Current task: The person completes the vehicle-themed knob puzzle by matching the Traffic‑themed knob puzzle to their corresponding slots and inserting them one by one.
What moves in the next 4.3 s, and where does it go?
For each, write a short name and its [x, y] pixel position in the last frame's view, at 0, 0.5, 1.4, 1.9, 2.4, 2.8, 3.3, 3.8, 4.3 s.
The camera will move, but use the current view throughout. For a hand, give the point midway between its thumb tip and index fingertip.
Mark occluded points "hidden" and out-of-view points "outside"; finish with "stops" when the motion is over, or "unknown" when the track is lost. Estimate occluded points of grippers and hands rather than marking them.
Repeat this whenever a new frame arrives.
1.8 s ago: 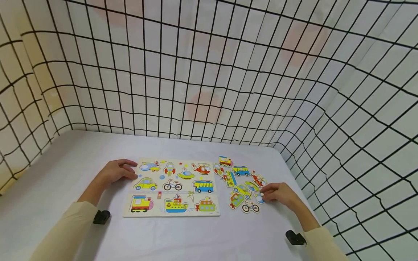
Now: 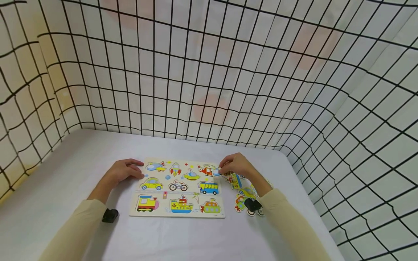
blue and yellow airplane puzzle piece: [218, 173] [192, 167] [159, 168] [154, 168] stops
right hand: [222, 169] [196, 164] [165, 165] [161, 165] [159, 164] [159, 164] [159, 164] [169, 158] [189, 156]

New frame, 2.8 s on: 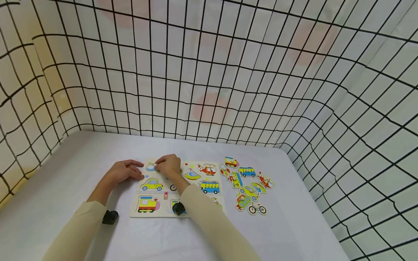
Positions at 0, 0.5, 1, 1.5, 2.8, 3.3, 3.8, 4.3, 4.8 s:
red-finned rocket puzzle piece: [225, 171] [225, 171] [225, 171] [225, 171] [224, 169] [224, 170] [224, 169] [210, 168] [189, 170]
right hand: [159, 165] [159, 164] [168, 158] [189, 156] [226, 166] [227, 168] [226, 167] [212, 165] [190, 167]

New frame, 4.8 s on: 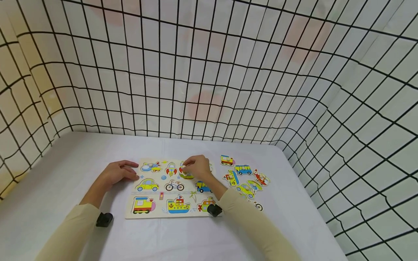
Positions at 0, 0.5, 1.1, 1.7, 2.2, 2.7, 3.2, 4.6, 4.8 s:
red-finned rocket puzzle piece: [184, 170] [172, 170] stops
right hand: [186, 167] [176, 169] [173, 168] [174, 168] [173, 168] [176, 167] [191, 161] [240, 165] [247, 168]

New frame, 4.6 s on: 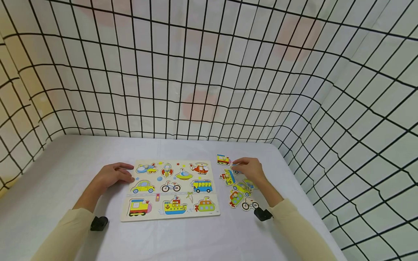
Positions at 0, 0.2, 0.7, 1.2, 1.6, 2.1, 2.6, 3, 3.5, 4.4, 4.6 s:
yellow and blue UFO puzzle piece: [249, 184] [249, 184] [249, 184] [251, 184] [251, 183] [250, 183] [249, 181] [239, 177] [220, 175] [195, 174] [195, 174]
right hand: [236, 164] [243, 167] [252, 175] [253, 181] [252, 182] [252, 182] [251, 178] [241, 175] [222, 172] [198, 174] [198, 174]

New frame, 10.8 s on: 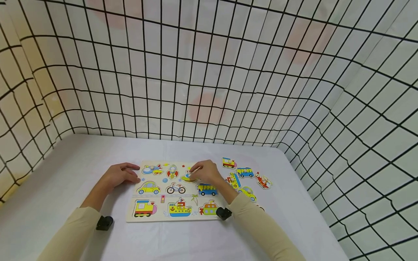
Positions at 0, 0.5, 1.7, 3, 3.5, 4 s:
red helicopter puzzle piece: [263, 181] [263, 181] [263, 181] [262, 180] [263, 179] [253, 170]
right hand: [193, 174] [206, 166] [257, 165] [264, 178] [266, 177] [257, 167]

